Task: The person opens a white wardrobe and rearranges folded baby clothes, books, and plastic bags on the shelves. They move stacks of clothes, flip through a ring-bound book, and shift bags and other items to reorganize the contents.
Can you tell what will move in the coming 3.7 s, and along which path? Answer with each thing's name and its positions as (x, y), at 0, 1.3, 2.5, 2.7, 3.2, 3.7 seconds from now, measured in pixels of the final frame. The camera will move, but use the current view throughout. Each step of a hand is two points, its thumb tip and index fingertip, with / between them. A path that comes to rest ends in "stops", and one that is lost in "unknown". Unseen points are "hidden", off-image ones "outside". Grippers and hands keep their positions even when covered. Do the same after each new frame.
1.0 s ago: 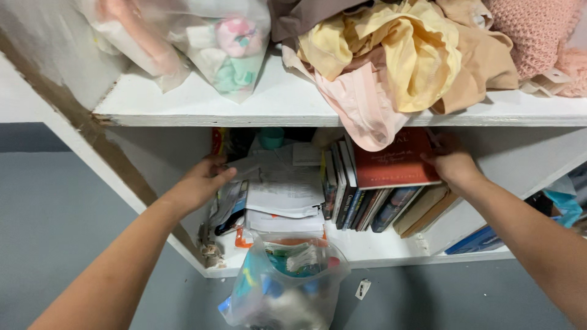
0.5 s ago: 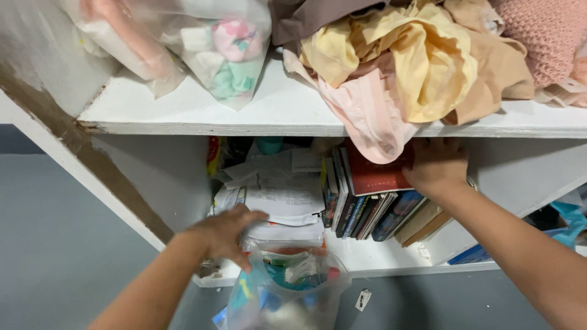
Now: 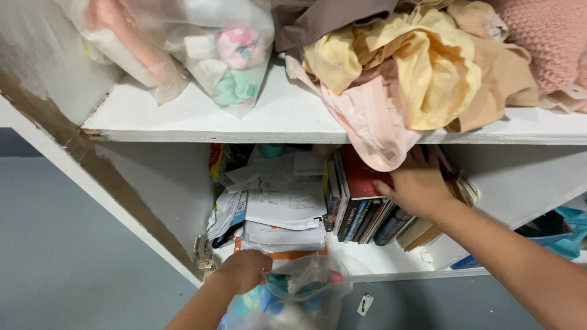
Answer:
red book: (371, 172) (438, 210) (438, 210) (438, 210) (438, 210) hidden
bundle of yellow, pink and taupe garments: (399, 72) (376, 83) outside (158, 43) (358, 23) (334, 81)
left hand: (262, 283)/(265, 270) (393, 154)/outside unknown
right hand: (377, 187)/(386, 150) (513, 18)/(527, 8) unknown

